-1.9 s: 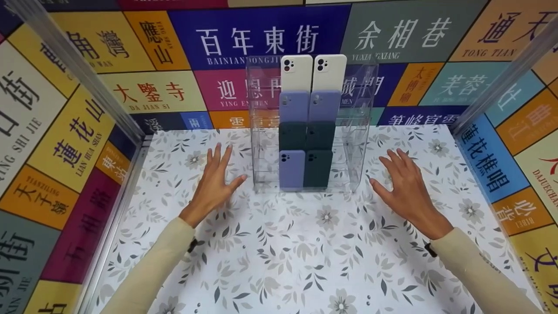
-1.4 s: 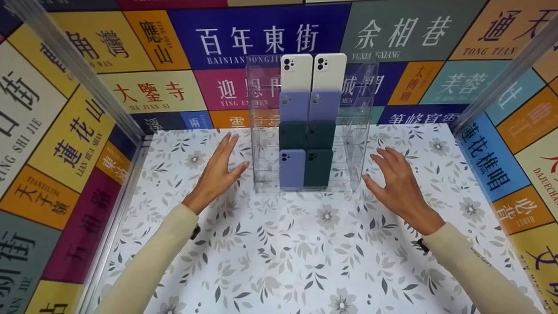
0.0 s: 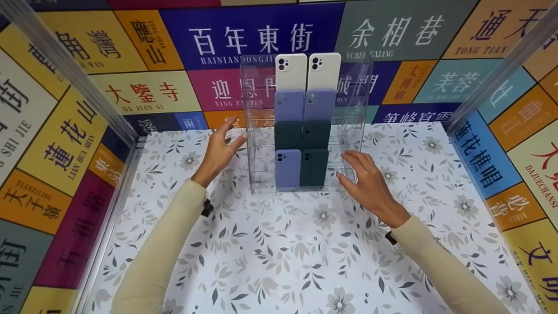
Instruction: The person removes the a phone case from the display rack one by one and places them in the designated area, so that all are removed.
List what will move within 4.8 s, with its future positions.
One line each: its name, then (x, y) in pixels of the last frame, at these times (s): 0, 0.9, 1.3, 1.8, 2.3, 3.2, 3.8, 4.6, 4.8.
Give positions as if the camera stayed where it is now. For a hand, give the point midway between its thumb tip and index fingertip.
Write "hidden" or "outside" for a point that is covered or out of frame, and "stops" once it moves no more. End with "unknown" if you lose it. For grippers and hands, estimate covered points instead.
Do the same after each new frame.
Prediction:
dark green phone case: (313, 167) (313, 167) (313, 167) (313, 167) (314, 167) (314, 168) (318, 167) (310, 178) (307, 181)
right hand: (345, 161) (336, 156) (332, 153) (332, 151) (331, 151) (331, 152) (335, 152) (327, 163) (323, 167)

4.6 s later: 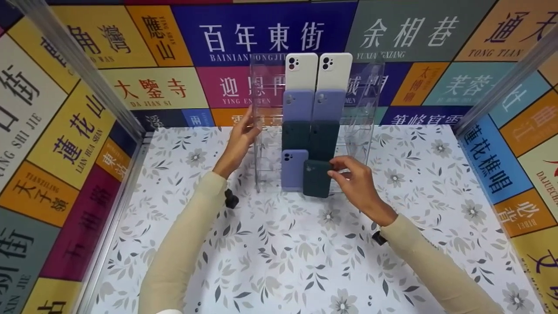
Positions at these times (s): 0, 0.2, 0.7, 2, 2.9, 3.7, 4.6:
dark green phone case: (317, 179) (314, 182) (306, 186) (284, 192) (265, 210) (253, 222) (248, 228)
right hand: (334, 164) (330, 167) (323, 171) (300, 176) (279, 188) (268, 197) (262, 203)

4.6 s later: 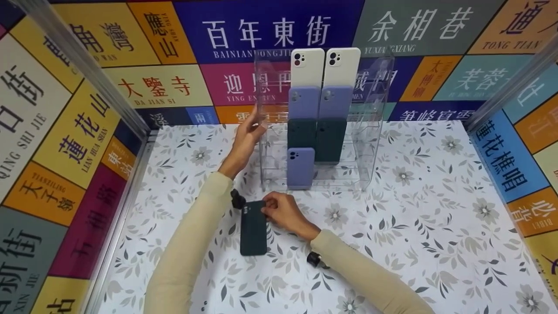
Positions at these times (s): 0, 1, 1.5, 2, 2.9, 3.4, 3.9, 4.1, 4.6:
right hand: (267, 202) (278, 198) (294, 194) (301, 190) (315, 169) (318, 155) stops

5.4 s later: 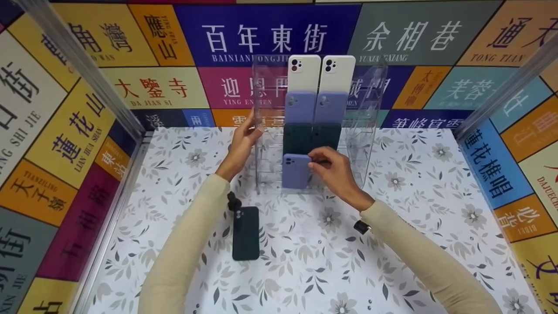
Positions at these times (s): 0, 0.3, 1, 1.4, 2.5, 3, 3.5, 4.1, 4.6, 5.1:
purple phone case: (296, 171) (297, 173) (298, 186) (297, 193) (291, 207) (286, 211) (282, 218) (276, 227) (273, 229) (272, 231)
right hand: (313, 157) (315, 157) (315, 170) (314, 176) (308, 188) (304, 189) (299, 194) (292, 201) (288, 203) (287, 205)

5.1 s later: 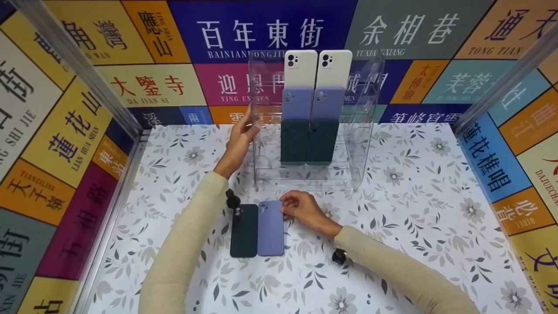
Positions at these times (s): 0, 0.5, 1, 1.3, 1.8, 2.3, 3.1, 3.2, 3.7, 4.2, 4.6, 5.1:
right hand: (285, 202) (285, 202) (288, 202) (295, 195) (303, 190) (309, 180) (320, 169) (322, 166) (333, 155) (340, 139) (342, 128) (341, 123)

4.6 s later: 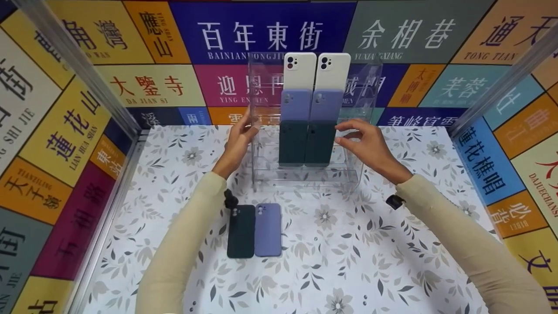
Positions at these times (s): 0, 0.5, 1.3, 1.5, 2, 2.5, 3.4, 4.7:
dark green phone case: (319, 142) (319, 142) (319, 142) (321, 142) (321, 142) (325, 142) (324, 160) (322, 180)
right hand: (341, 130) (339, 125) (338, 124) (339, 124) (339, 125) (346, 123) (342, 140) (338, 162)

